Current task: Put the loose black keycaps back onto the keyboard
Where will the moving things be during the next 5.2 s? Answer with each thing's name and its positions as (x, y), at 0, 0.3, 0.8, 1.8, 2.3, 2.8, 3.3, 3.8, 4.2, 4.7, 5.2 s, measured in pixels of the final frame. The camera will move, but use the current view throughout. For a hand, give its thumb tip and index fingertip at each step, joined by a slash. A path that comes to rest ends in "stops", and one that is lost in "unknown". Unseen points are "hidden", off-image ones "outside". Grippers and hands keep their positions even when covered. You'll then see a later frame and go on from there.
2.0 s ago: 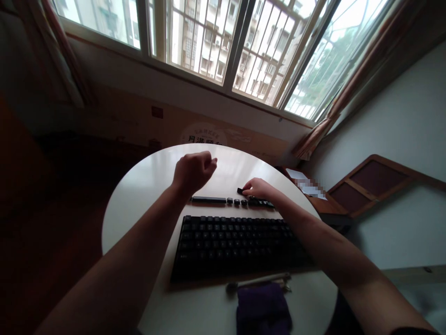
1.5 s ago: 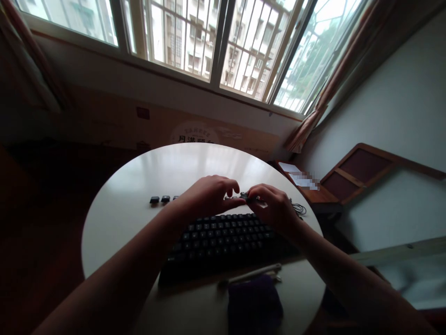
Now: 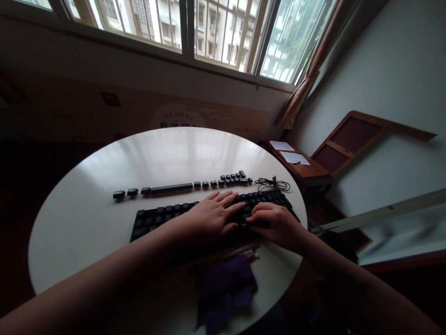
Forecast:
small black keycap: hidden hidden hidden (222, 178) (222, 178) (222, 178) (221, 179) (230, 173) (266, 208) (265, 213) (266, 214)
left hand: (237, 226)/(243, 205) (237, 226)/(243, 205) (236, 227)/(243, 205) (234, 232)/(248, 224) (236, 237)/(248, 227) (239, 237)/(246, 230) (238, 236)/(246, 230) (236, 234)/(243, 232) (234, 221)/(238, 220) (223, 195)/(219, 201) (224, 197)/(219, 202)
right hand: (252, 226)/(249, 224) (252, 226)/(250, 225) (252, 226)/(249, 224) (277, 206)/(270, 190) (230, 168)/(227, 166) (226, 176)/(223, 175) (225, 177)/(221, 176) (235, 175)/(231, 173) (271, 214)/(267, 212) (271, 218)/(266, 217) (271, 219)/(265, 219)

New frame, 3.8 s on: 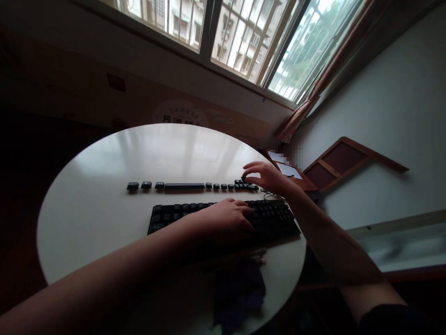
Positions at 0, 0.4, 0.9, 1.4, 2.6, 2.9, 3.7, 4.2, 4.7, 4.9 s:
small black keycap: (244, 179) (274, 216) (273, 221) (273, 222) hidden hidden hidden hidden hidden hidden
small black keycap: hidden hidden hidden (240, 182) (240, 182) (240, 182) (234, 178) (242, 171) (294, 218) (290, 220)
left hand: (248, 238)/(254, 236) (248, 225)/(251, 225) (242, 200)/(235, 205) (242, 201)/(234, 205) (211, 164)/(193, 173) (213, 169)/(194, 178) (212, 168)/(193, 175) (217, 170)/(197, 177) (227, 183)/(207, 187) (228, 183)/(207, 187)
right hand: (246, 181)/(242, 179) (278, 223)/(273, 220) (277, 226)/(272, 224) (277, 227)/(271, 227) (273, 217)/(269, 219) (245, 175)/(239, 174) (232, 178)/(230, 179) (236, 172)/(236, 173) (290, 223)/(284, 220) (285, 223)/(279, 220)

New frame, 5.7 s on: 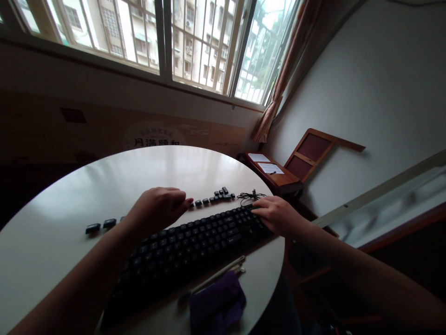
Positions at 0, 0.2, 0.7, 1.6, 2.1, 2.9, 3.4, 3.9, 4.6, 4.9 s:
small black keycap: (217, 194) (217, 194) (216, 193) (261, 206) (265, 220) hidden hidden hidden hidden hidden
small black keycap: (221, 193) (221, 193) (221, 193) (221, 193) (221, 193) (221, 193) (221, 193) (221, 193) (220, 193) (241, 196)
left hand: (190, 201)/(170, 211) (189, 201)/(170, 212) (186, 199)/(167, 211) (187, 199)/(167, 210) (188, 200)/(169, 211) (188, 199)/(169, 210) (186, 198)/(167, 210) (183, 197)/(164, 209) (178, 195)/(159, 207) (180, 194)/(159, 206)
right hand: (261, 217)/(252, 215) (233, 194)/(229, 195) (218, 194)/(215, 193) (264, 207)/(259, 206) (268, 224)/(263, 222) (272, 241)/(264, 217) (260, 247)/(254, 219) (229, 190)/(225, 188) (220, 191)/(217, 191) (247, 197)/(242, 197)

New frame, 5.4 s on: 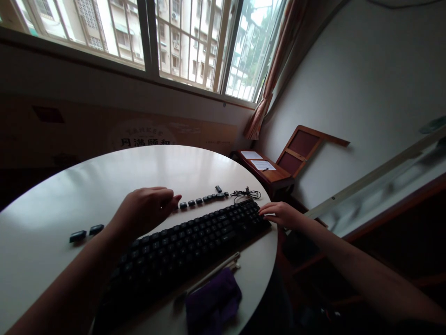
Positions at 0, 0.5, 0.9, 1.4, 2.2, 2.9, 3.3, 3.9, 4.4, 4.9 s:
long black keycap: (218, 189) (218, 189) (218, 189) (218, 189) (218, 189) (218, 189) (218, 189) (227, 177) (272, 219) (272, 218)
right hand: (264, 218)/(259, 217) (265, 218)/(259, 218) (265, 218)/(259, 219) (265, 220)/(258, 219) (260, 236)/(255, 209) (223, 183)/(223, 183) (217, 188)/(224, 187) (229, 181)/(224, 174) (272, 219)/(267, 215) (269, 219)/(264, 214)

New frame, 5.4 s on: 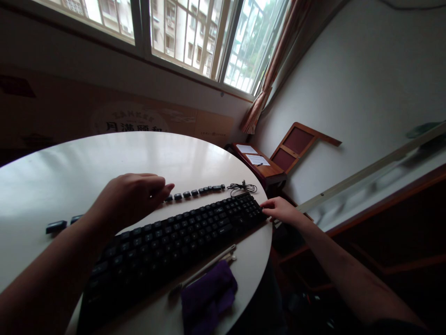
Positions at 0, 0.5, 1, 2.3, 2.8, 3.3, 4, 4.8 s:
black modifier keycap: (56, 227) (56, 227) (56, 227) (56, 227) (56, 227) (47, 239) (47, 311) (86, 333)
left hand: (171, 188)/(147, 201) (171, 188)/(148, 201) (172, 188)/(148, 201) (129, 168)/(97, 187) (20, 221)/(24, 220) (50, 237)/(53, 227) (42, 325)/(54, 305) outside/(88, 322)
right hand: (262, 213)/(257, 210) (261, 213)/(260, 212) (263, 213)/(260, 210) (270, 229)/(264, 214) unknown

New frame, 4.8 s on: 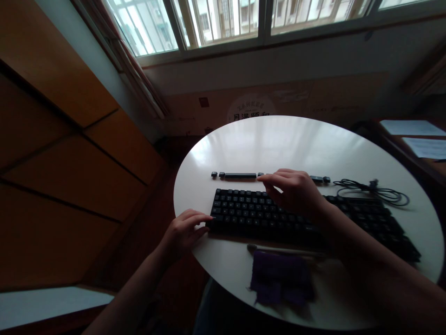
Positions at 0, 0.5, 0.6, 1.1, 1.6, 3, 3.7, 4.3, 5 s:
black modifier keycap: (214, 174) (214, 174) (214, 174) (214, 174) (214, 174) (213, 174) (216, 227) (220, 227) (221, 228)
left hand: (205, 227)/(212, 220) (208, 227)/(216, 224) (208, 227)/(217, 225) (206, 226)/(211, 220) (206, 227)/(216, 223) (213, 176)/(214, 173) (212, 228)/(217, 223) (216, 227)/(222, 222) (215, 228)/(223, 223)

